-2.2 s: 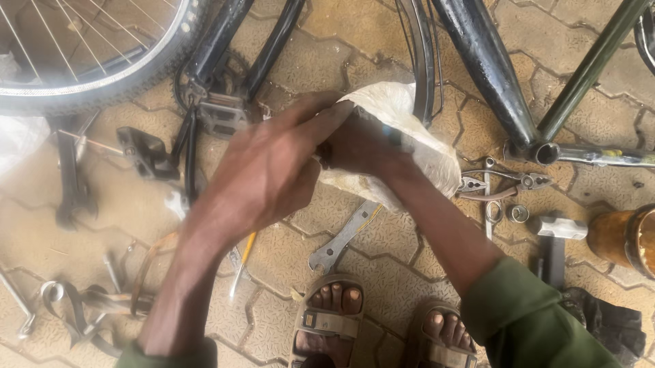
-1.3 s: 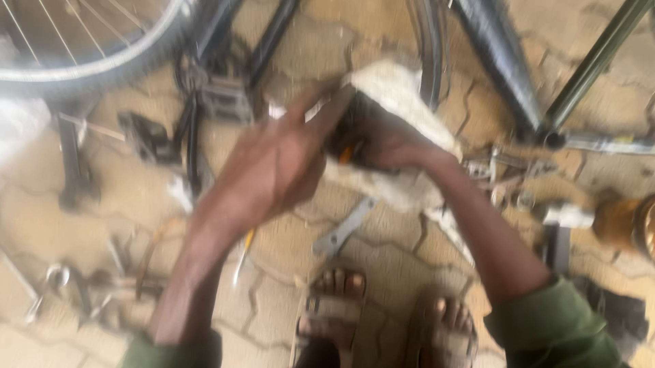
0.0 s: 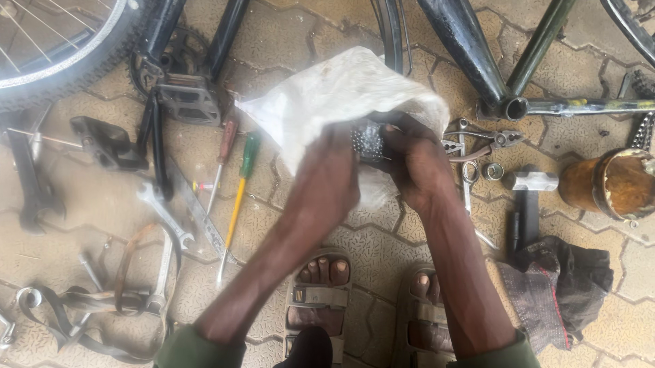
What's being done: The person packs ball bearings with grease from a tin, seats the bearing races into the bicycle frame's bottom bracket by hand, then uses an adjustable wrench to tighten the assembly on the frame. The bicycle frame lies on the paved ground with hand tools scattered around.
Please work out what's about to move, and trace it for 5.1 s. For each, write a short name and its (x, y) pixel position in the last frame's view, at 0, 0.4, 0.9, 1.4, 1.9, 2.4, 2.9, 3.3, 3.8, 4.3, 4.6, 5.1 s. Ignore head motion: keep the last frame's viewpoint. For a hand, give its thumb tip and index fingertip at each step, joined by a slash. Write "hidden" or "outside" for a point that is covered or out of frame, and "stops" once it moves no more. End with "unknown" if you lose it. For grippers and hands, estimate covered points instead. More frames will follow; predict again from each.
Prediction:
clear packet of ball bearings: (368, 141) (357, 143) (363, 142) (366, 129) (364, 131) (369, 137) (368, 133) (370, 142) (385, 126) (390, 122) (386, 122) (377, 127)
left hand: (347, 151)/(362, 116) (350, 136)/(365, 113) (335, 143)/(354, 124) (323, 113)/(355, 118) (337, 117)/(365, 114) (338, 114)/(368, 115) (335, 109)/(367, 114) (341, 113)/(369, 112) (351, 100)/(381, 95) (352, 118)/(381, 90) (341, 91)/(381, 90) (346, 97)/(378, 94)
right hand: (389, 130)/(374, 119) (362, 155)/(354, 121) (373, 130)/(356, 122) (359, 149)/(356, 127) (359, 144)/(353, 132) (357, 137)/(351, 124) (354, 150)/(349, 127) (358, 137)/(352, 124) (366, 136)/(362, 114) (375, 138)/(374, 110) (364, 142)/(367, 112) (362, 150)/(365, 121)

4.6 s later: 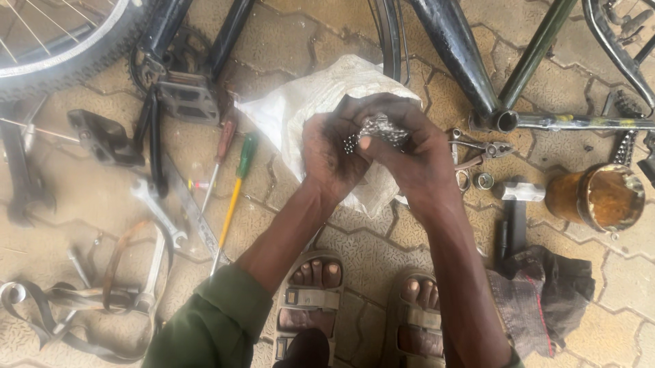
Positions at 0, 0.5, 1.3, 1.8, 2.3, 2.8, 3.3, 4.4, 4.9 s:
clear packet of ball bearings: (383, 129) (374, 133) (380, 140) (372, 144) (375, 144) (378, 143) (383, 138) hidden (346, 148)
handful of loose steel ball bearings: (350, 143) (347, 147) (349, 146) (345, 145) (343, 145) (342, 145) (324, 134) (335, 137) (457, 116)
left hand: (340, 97)/(379, 98) (345, 103)/(375, 101) (343, 97)/(380, 98) (342, 103)/(379, 105) (349, 131)/(379, 107) (343, 130)/(363, 108) (333, 109)/(348, 94) (320, 39)/(358, 81) unknown
right hand: (361, 147)/(365, 119) (358, 155)/(362, 127) (364, 150)/(362, 131) (363, 148)/(357, 133) (355, 154)/(352, 132) (363, 145)/(356, 130) (374, 138)/(374, 122) (447, 266)/(423, 241) (500, 188)/(497, 171)

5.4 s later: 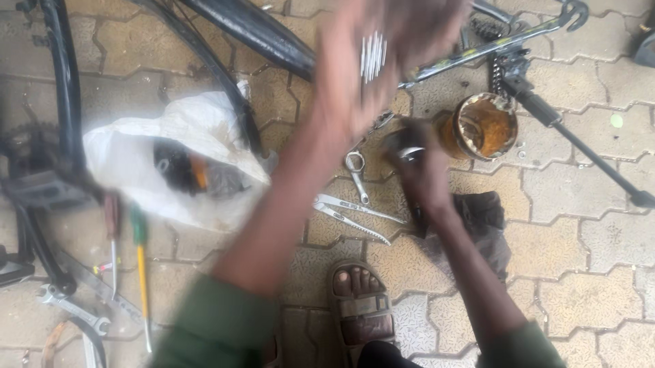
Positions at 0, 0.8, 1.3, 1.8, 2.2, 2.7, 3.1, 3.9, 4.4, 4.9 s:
handful of loose steel ball bearings: (372, 56) (404, 128) (416, 157) hidden hidden hidden (406, 161) (369, 146) (370, 145) (367, 149)
left hand: outside (416, 151)/(417, 116) (356, 140)/(365, 135) (357, 140)/(372, 140) (354, 141)/(367, 131) (356, 146)/(366, 144) (350, 129)/(359, 136) (356, 139)/(364, 141) (355, 144)/(363, 148) (354, 136)/(362, 145)
right hand: (387, 151)/(403, 122) (404, 143)/(384, 141) (400, 158)/(390, 151) (387, 150)/(385, 138) (393, 147)/(387, 137) (384, 171)/(366, 155) (396, 165)/(388, 155) (391, 151)/(384, 139) (383, 168)/(365, 150) (392, 159)/(383, 147)

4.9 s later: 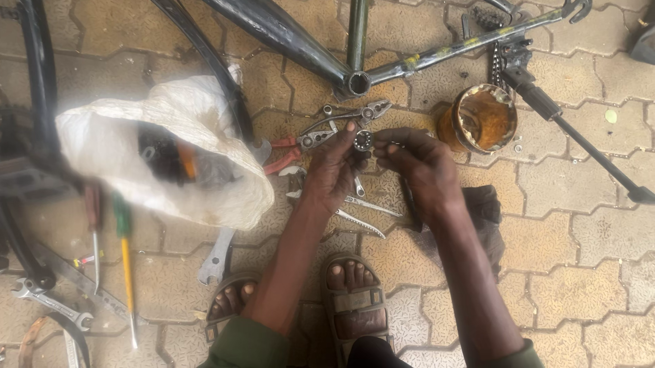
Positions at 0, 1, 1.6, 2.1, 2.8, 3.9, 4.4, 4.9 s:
left hand: (350, 126)/(358, 136) (355, 131)/(357, 140) (353, 136)/(356, 141) (345, 123)/(357, 129) (355, 141)/(367, 139) (350, 135)/(365, 135) (354, 145)/(365, 132) (343, 132)/(359, 136)
right hand: (389, 151)/(379, 138) (390, 158)/(367, 149) (380, 166)/(364, 152) (400, 155)/(392, 143) (384, 150)/(382, 133) (386, 160)/(375, 151) (396, 171)/(367, 151) (401, 164)/(371, 145)

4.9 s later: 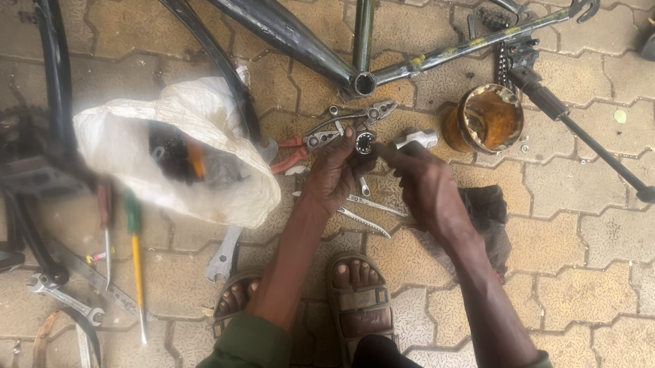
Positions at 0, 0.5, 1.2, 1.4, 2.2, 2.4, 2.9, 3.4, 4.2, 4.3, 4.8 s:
left hand: (349, 132)/(365, 137) (352, 144)/(366, 127) (354, 138)/(368, 123) (354, 141)/(366, 125) (349, 139)/(363, 137) (347, 138)/(363, 134) (348, 132)/(361, 135) (345, 135)/(358, 143) (341, 133)/(356, 133) (344, 131)/(359, 135) (352, 143)/(360, 125)
right hand: (407, 164)/(377, 145) (370, 175)/(364, 150) (366, 175)/(365, 140) (373, 173)/(363, 142) (379, 173)/(366, 141) (378, 171)/(369, 142) (398, 171)/(366, 141) (380, 171)/(356, 142) (379, 176)/(369, 145) (381, 178)/(372, 147) (374, 174)/(367, 145)

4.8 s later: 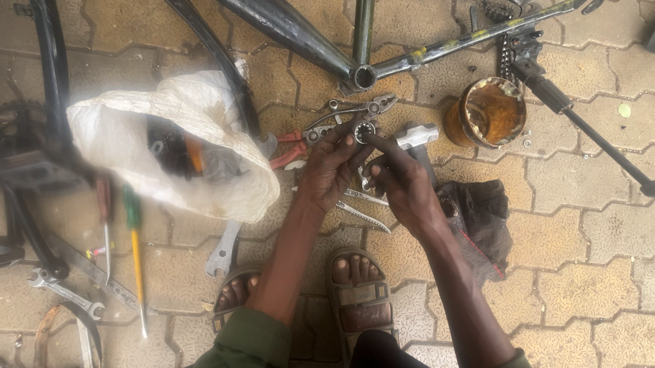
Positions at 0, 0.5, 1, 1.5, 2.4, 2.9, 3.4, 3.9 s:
handful of loose steel ball bearings: (364, 132) (363, 134) (357, 130) (367, 139) (380, 153) (378, 160) (382, 154) (382, 154)
round steel bearing cup: (364, 132) (363, 134) (357, 130) (367, 139) (380, 153) (378, 160) (382, 154) (382, 154)
left hand: (352, 138)/(361, 120) (347, 137)/(362, 128) (344, 134)/(354, 130) (405, 149)/(394, 140) (348, 116)/(348, 133) (297, 54)/(320, 80) (331, 47)/(322, 69) (336, 55)/(331, 76)
right hand: (374, 169)/(367, 139) (379, 164)/(370, 136) (377, 170)/(366, 149) (380, 138)/(353, 145) (372, 167)/(379, 147) (374, 171)/(380, 149) (410, 119)/(398, 109) (374, 89)/(365, 81)

